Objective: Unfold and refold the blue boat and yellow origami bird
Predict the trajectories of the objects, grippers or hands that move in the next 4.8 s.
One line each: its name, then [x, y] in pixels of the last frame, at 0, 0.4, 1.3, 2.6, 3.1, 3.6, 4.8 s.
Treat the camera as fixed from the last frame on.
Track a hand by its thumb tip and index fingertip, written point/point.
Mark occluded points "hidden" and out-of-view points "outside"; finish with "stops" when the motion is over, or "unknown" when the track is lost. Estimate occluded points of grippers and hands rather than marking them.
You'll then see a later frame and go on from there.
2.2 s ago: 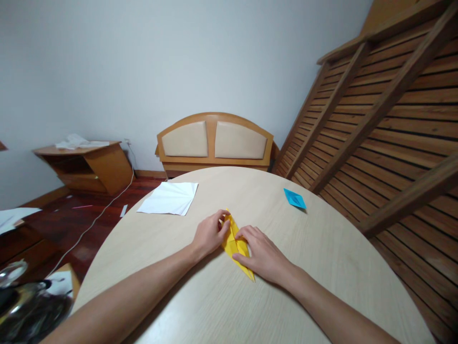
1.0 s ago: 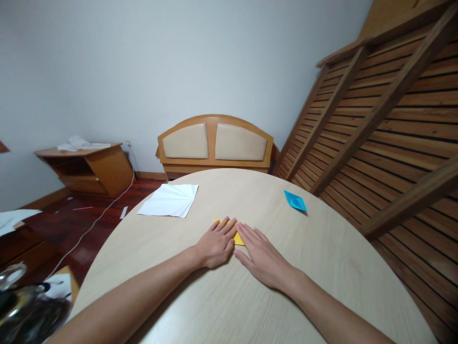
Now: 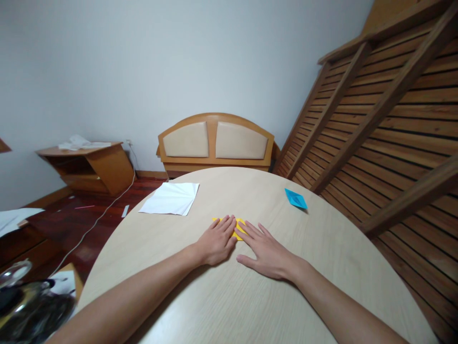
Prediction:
left hand: [237, 238]/[239, 221] [230, 235]/[238, 222] [230, 232]/[233, 219] [234, 236]/[239, 223] [234, 236]/[239, 223] [235, 237]/[242, 226] [237, 238]/[240, 233]
right hand: [237, 259]/[233, 228] [238, 265]/[230, 235] [239, 267]/[232, 237] [252, 251]/[246, 248] [266, 248]/[265, 253] [259, 242]/[261, 248] [249, 237]/[248, 241]

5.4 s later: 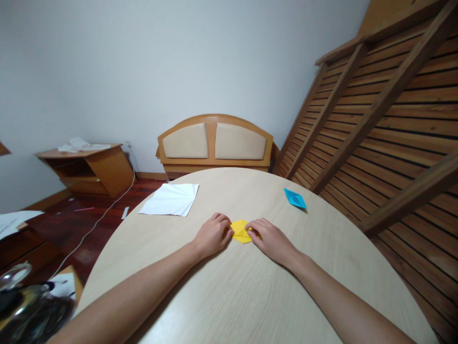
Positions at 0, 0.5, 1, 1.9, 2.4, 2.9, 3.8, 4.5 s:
yellow origami paper: [240, 231] [243, 230] [244, 231] [244, 233] [249, 238] [244, 234] [240, 241] [241, 232]
left hand: [233, 231]/[232, 233] [233, 241]/[245, 240] [236, 246]/[244, 241] [238, 251]/[247, 245] [239, 254]/[250, 248] [240, 244]/[246, 243] [237, 239]/[243, 239] [237, 242]/[238, 242]
right hand: [250, 231]/[245, 232] [249, 235]/[240, 234] [256, 244]/[252, 247] [250, 232]/[244, 228] [253, 229]/[247, 228] [250, 233]/[241, 230] [253, 245]/[239, 241] [250, 243]/[244, 238]

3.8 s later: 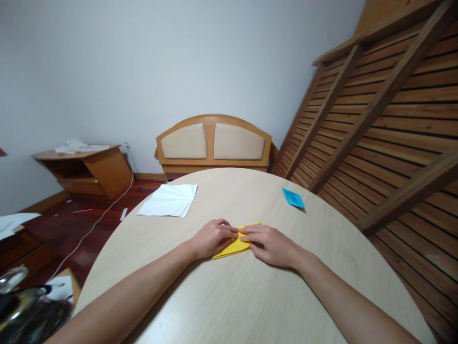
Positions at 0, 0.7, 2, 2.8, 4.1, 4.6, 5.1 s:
yellow origami paper: [238, 242] [240, 232] [242, 233] [242, 233] [238, 232] [242, 233] [245, 233]
left hand: [236, 240]/[242, 239] [235, 242]/[237, 243] [235, 239]/[238, 239] [235, 235]/[235, 234] [220, 242]/[230, 245] [236, 261]/[247, 234] [239, 268]/[247, 233]
right hand: [252, 245]/[238, 242] [249, 244]/[243, 238] [251, 239]/[249, 240] [249, 235]/[249, 238] [251, 241]/[240, 238] [251, 241]/[240, 237] [261, 239]/[262, 244]

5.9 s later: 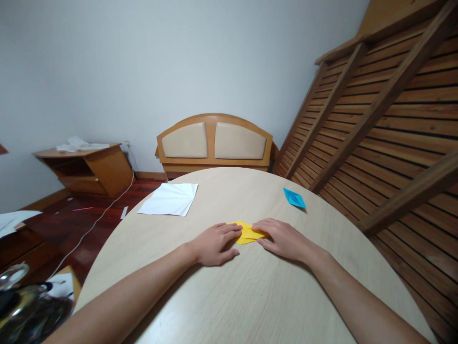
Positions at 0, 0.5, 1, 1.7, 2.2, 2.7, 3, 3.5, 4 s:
left hand: [239, 255]/[246, 235] [237, 245]/[242, 236] [236, 245]/[244, 236] [238, 246]/[249, 238] [222, 235]/[220, 241] [218, 227]/[228, 220] [231, 246]/[239, 226] [233, 230]/[232, 234] [233, 229]/[236, 228]
right hand: [259, 239]/[251, 232] [260, 238]/[251, 226] [260, 236]/[250, 218] [250, 239]/[238, 234] [251, 239]/[242, 237] [253, 239]/[243, 237] [252, 236]/[243, 233] [250, 230]/[244, 231] [249, 227]/[252, 236]

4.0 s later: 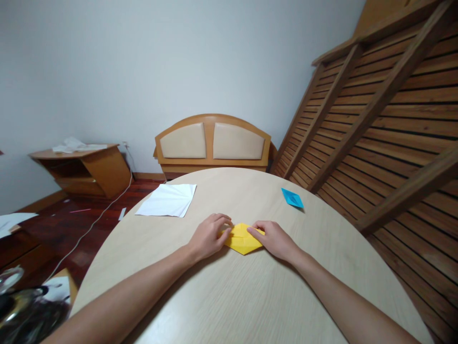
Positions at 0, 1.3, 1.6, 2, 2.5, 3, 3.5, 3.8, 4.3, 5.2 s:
yellow origami paper: [242, 239] [242, 233] [240, 231] [240, 231] [239, 231] [239, 231] stops
left hand: [231, 230]/[234, 229] [236, 249]/[244, 240] [234, 241]/[239, 236] [235, 242]/[238, 238] [235, 242]/[238, 238] [234, 242]/[238, 234] [234, 239]/[237, 232] [233, 236]/[234, 234] [232, 235]/[233, 233] [228, 243]/[241, 236]
right hand: [247, 228]/[250, 236] [248, 238]/[244, 241] [247, 242]/[242, 240] [245, 241]/[241, 240] [244, 241]/[240, 238] [244, 239]/[242, 240] [244, 236]/[244, 240] [245, 234]/[246, 238] [246, 231]/[247, 234] [248, 241]/[236, 236]

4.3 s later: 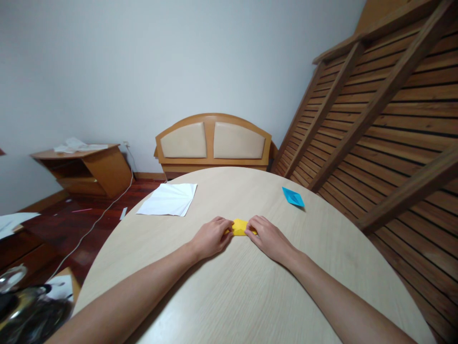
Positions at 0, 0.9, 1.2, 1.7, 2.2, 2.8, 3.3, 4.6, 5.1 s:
yellow origami paper: [240, 227] [240, 226] [239, 224] [238, 224] [241, 224] [240, 240] [238, 245] [240, 234] [240, 234]
left hand: [232, 234]/[234, 232] [229, 242]/[242, 235] [226, 244]/[239, 234] [227, 239]/[237, 232] [234, 250]/[242, 239] [235, 243]/[241, 238] [235, 242]/[239, 242] [232, 241]/[236, 239] [232, 241]/[236, 236]
right hand: [247, 229]/[248, 233] [249, 240]/[237, 235] [241, 251]/[235, 235] [242, 251]/[236, 234] [251, 243]/[248, 244] [244, 269]/[240, 268] [251, 252]/[240, 245] [248, 239]/[244, 241] [248, 235]/[241, 234]

